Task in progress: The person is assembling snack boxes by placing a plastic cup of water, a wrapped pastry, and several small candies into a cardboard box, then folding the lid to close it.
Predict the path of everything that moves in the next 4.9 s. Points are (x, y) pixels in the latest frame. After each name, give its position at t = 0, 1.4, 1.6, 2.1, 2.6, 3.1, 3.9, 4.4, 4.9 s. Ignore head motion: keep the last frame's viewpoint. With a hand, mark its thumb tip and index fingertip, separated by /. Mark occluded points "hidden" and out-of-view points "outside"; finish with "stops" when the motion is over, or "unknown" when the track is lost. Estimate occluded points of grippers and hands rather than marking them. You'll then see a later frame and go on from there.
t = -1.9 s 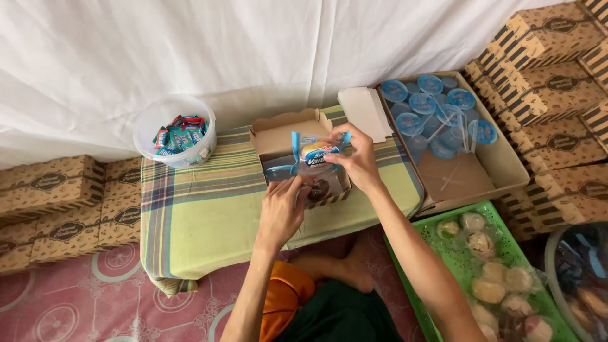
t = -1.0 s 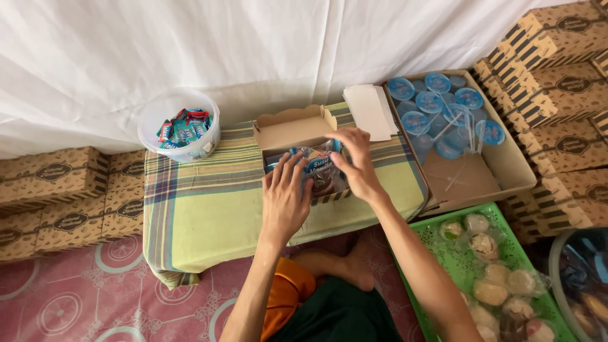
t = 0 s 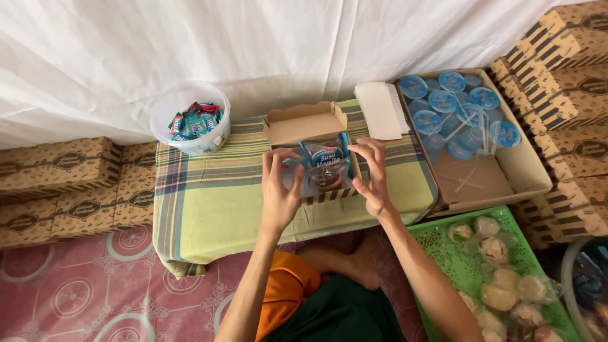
clear plastic straw: hidden (467, 129) (463, 130) (469, 129) (346, 119) (298, 133) hidden hidden hidden
left hand: (303, 167)/(299, 159) (278, 154)/(272, 137) (271, 167)/(263, 149) (283, 172)/(275, 149) (276, 170)/(281, 150) (277, 169)/(282, 155) (273, 167)/(263, 147) (278, 166)/(276, 148) (253, 118)/(241, 102)
right hand: (352, 181)/(345, 146) (448, 144)/(457, 141) (455, 139)/(468, 144) (445, 145)/(461, 142) (378, 112)/(373, 109) (292, 133)/(267, 115) (291, 155)/(284, 159) (355, 123)/(352, 111) (348, 141)/(348, 124)

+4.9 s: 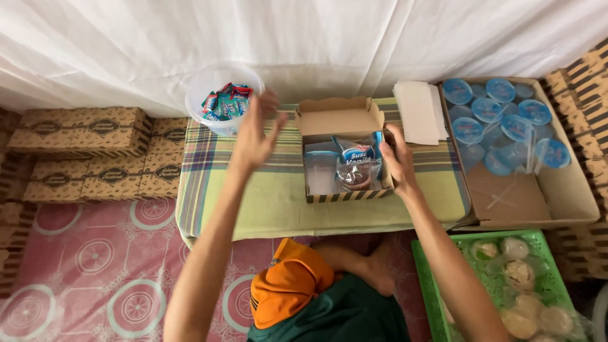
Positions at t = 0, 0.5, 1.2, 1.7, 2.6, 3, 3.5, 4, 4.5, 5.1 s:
small red and teal wrapped candies: hidden hidden (228, 86) (225, 92) (312, 125) (366, 172) (358, 157) (343, 157) stops
left hand: (287, 113)/(276, 96) (246, 106)/(232, 88) (235, 106)/(229, 92) (229, 96)/(225, 94) (316, 131)/(314, 113) (360, 176)/(379, 162) (362, 163)/(360, 154) (347, 162)/(342, 152) (347, 161)/(337, 152) (324, 141)/(318, 134)
right hand: (379, 144)/(380, 127) (375, 145)/(371, 136) (377, 147)/(372, 143) (376, 146)/(370, 145) (376, 144)/(371, 141) stops

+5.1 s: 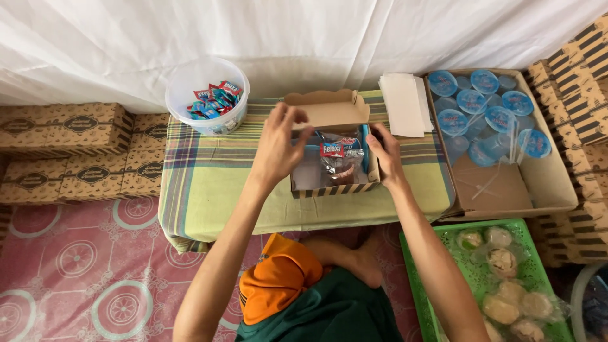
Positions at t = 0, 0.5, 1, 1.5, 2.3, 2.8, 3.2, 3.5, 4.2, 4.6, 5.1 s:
left hand: (313, 130)/(307, 124) (278, 112)/(277, 113) (285, 137)/(277, 118) (289, 141)/(280, 126) (277, 140)/(278, 129) (280, 148)/(281, 132) (277, 150)/(281, 136) (292, 164)/(290, 140) (306, 178)/(314, 157) (383, 171)/(369, 136) (303, 143)/(296, 118)
right hand: (366, 135)/(359, 130) (368, 135)/(358, 131) (371, 135)/(362, 132) (372, 133)/(361, 124) (373, 130)/(371, 144) (376, 132)/(364, 131) stops

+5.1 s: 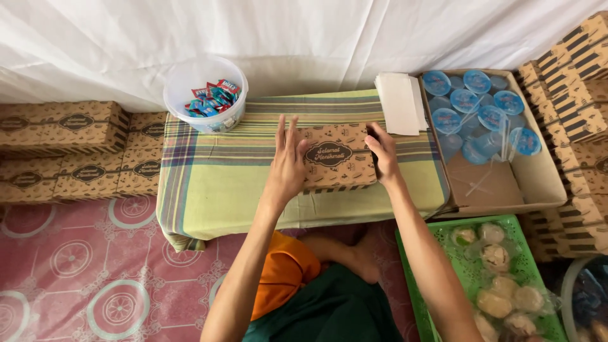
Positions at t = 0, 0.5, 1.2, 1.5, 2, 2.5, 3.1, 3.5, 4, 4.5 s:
printed cardboard snack box: (331, 157) (329, 158) (290, 156) (269, 159) (110, 139) (123, 129) (128, 129) (124, 121) (127, 115) (128, 113)
left hand: (303, 140)/(296, 114) (295, 141)/(288, 117) (284, 189)/(244, 177) (271, 180)/(221, 178) (100, 156)/(56, 170) (115, 135)/(91, 146) (133, 140)/(97, 143) (156, 136)/(128, 136) (165, 128)/(133, 131) (164, 124)/(127, 127)
right hand: (365, 136)/(360, 126) (349, 152)/(354, 127) (321, 159)/(324, 127) (313, 152)/(313, 122) (286, 176)/(284, 155) (282, 181)/(280, 162) stops

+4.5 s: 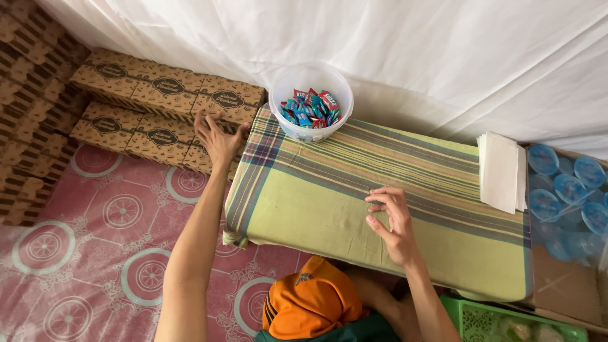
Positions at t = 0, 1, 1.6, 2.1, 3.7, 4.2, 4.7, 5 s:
printed cardboard snack box: (227, 102) (237, 114) stops
printed cardboard snack box: hidden hidden hidden hidden outside outside outside (556, 222)
left hand: (252, 121)/(217, 112) (210, 143)/(233, 153) (460, 245)/(453, 205) (516, 308)/(506, 222) unknown
right hand: (364, 216)/(365, 201) (380, 216)/(378, 200) (576, 295)/(544, 211) (555, 278)/(519, 201) outside outside outside (500, 259)/(563, 263)

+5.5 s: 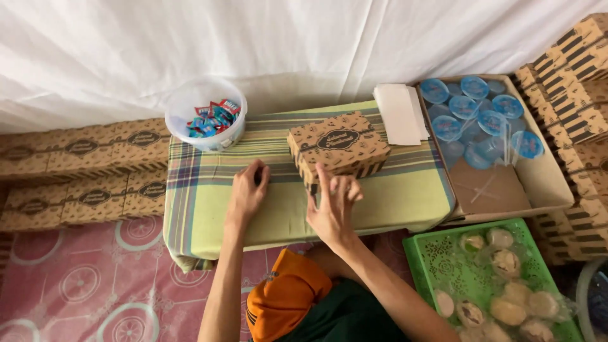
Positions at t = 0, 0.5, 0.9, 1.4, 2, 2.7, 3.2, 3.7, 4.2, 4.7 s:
printed cardboard snack box: (338, 145) (318, 157) (317, 157) (321, 166) (318, 157) (320, 154) (321, 152) (325, 151) (321, 158) (316, 162)
left hand: (268, 170)/(268, 176) (271, 178)/(266, 166) (282, 192)/(276, 160) (289, 171)/(280, 146) (274, 96)/(261, 94) (283, 120)/(260, 97) (285, 132)/(267, 105) (298, 143)/(293, 122) (300, 128)/(296, 132) (282, 142)/(265, 116)
right hand: (310, 188)/(317, 165) (367, 174)/(370, 154) (361, 177)/(358, 157) (367, 169)/(362, 157) (361, 172)/(359, 157) (360, 170)/(362, 154) (353, 181)/(363, 151) (354, 185)/(367, 160) (355, 185)/(364, 155) (360, 181)/(361, 150)

